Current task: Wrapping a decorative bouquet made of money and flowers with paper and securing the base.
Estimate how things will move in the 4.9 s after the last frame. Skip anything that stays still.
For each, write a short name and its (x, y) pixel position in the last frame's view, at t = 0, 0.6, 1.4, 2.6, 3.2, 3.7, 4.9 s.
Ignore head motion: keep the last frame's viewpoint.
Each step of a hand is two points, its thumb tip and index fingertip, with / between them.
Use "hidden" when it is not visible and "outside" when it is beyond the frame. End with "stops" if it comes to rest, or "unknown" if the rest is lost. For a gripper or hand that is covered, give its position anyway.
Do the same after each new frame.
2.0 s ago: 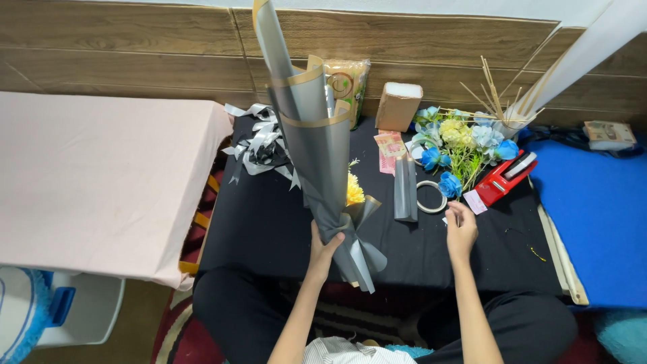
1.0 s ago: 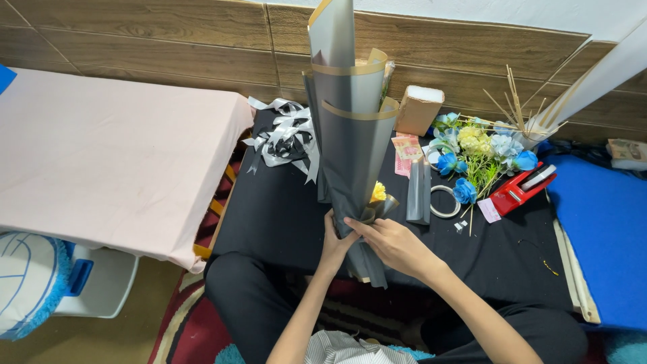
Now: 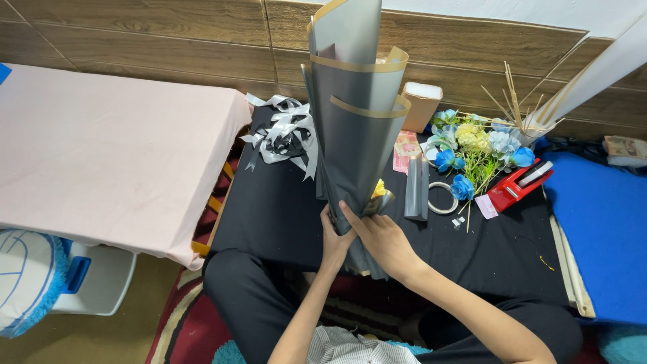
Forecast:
money and flower bouquet in gray wrapping: (356, 144) (361, 145) (364, 146) (365, 147) (358, 149) (367, 160) (376, 148)
left hand: (364, 220)/(332, 201) (366, 222)/(336, 203) (364, 222)/(342, 201) (367, 231)/(346, 200) (371, 232)/(349, 202) (374, 234)/(351, 201) (352, 222)/(346, 204)
right hand: (372, 226)/(344, 209) (378, 223)/(344, 205) (370, 235)/(359, 203) (374, 234)/(372, 200) (390, 239)/(434, 204) (362, 234)/(391, 214) (384, 241)/(386, 226)

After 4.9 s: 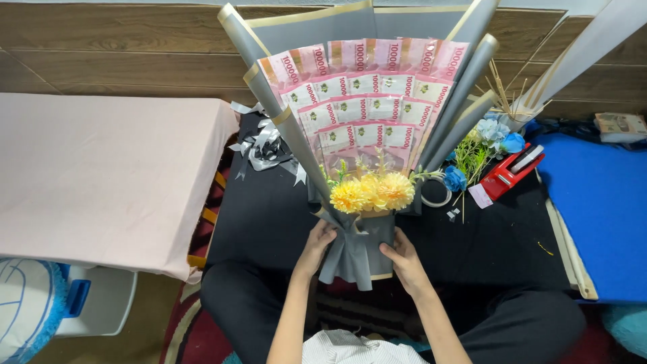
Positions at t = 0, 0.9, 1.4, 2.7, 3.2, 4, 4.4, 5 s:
money and flower bouquet in gray wrapping: (362, 147) (336, 178) (340, 181) (363, 193) (365, 188) stops
folded gray wrapping paper sheet: (301, 180) (301, 180) (301, 180) (301, 180) (287, 179) (336, 252) (336, 267) (357, 286)
left hand: (343, 225)/(337, 205) (346, 231)/(331, 228) (346, 230)/(331, 227) (324, 231)/(323, 230) (283, 191)/(280, 187) (348, 259)/(357, 249) (357, 266)/(364, 243) (368, 284)/(370, 280)
right hand: (377, 241)/(378, 225) (357, 243)/(362, 238) (377, 231)/(378, 228) (375, 237)/(386, 231) (406, 241)/(410, 234) (374, 233)/(372, 218) (377, 244)/(377, 245) (382, 285)/(389, 291)

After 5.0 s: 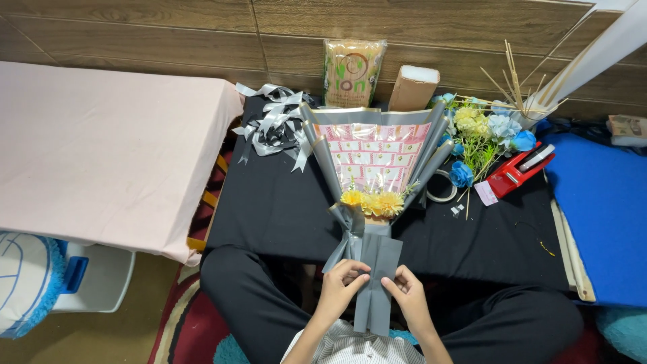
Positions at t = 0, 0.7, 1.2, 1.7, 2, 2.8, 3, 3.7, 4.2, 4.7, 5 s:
folded gray wrapping paper sheet: (377, 283) (367, 245) (369, 247) (370, 249) (369, 247) (369, 244) stops
left hand: (369, 276)/(371, 272) (362, 240)/(358, 236) (363, 243)/(358, 241) (365, 255)/(366, 245) (364, 252)/(365, 242) (359, 247)/(367, 238) (355, 246)/(367, 237) (363, 250)/(365, 234) (363, 250)/(367, 238) (373, 249)/(370, 241) (372, 250)/(371, 241)
right hand: (383, 278)/(389, 284) (377, 243)/(384, 245) (377, 245)/(383, 246) (376, 261)/(377, 245) (376, 258)/(376, 243) stops

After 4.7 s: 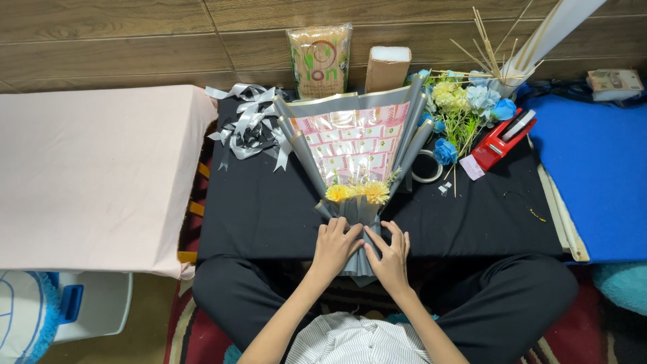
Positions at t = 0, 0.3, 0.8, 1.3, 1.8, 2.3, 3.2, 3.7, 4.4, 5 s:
right hand: (366, 245)/(366, 229) (366, 245)/(366, 229) (381, 240)/(381, 221) (510, 160)/(511, 154) (501, 139)/(506, 144) (492, 156)/(484, 165) (386, 225)/(380, 196) (373, 231)/(368, 191) (368, 231)/(365, 186) (368, 231)/(375, 182)

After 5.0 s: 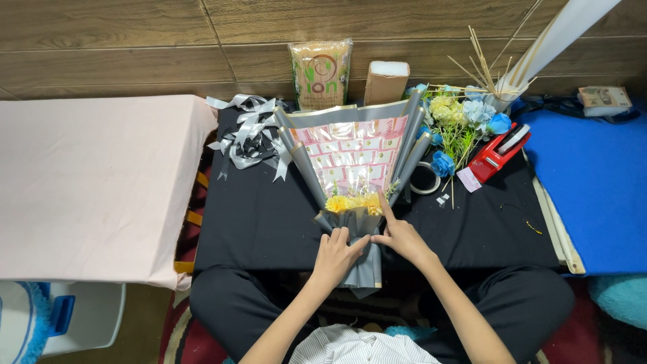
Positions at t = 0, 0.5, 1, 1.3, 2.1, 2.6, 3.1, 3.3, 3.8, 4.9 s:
left hand: (358, 251)/(367, 237) (361, 252)/(364, 240) (350, 251)/(348, 247) (349, 253)/(350, 243) (350, 254)/(350, 237) stops
right hand: (371, 242)/(378, 193) (372, 240)/(396, 196) (373, 239)/(398, 199) (373, 238)/(400, 200) (501, 177)/(510, 169) (495, 148)/(507, 158) (490, 173)/(491, 175) (479, 185)/(480, 187) (373, 239)/(363, 231) (348, 246)/(333, 208)

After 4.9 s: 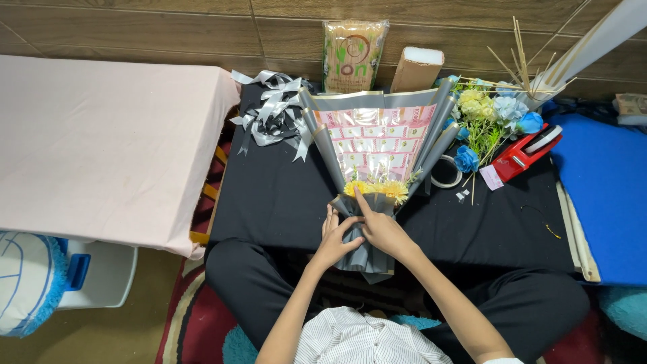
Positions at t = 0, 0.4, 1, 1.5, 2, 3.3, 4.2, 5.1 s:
left hand: (366, 238)/(365, 218) (366, 238)/(364, 218) (367, 238)/(363, 218) (366, 238)/(367, 218) (364, 233)/(366, 216) (360, 230)/(360, 226) (362, 231)/(360, 223) (343, 228)/(346, 220)
right hand: (365, 229)/(354, 190) (364, 227)/(358, 187) (363, 225)/(352, 181) (397, 240)/(371, 222) (399, 239)/(368, 224) (400, 239)/(370, 219) (402, 244)/(377, 223) (400, 233)/(397, 224)

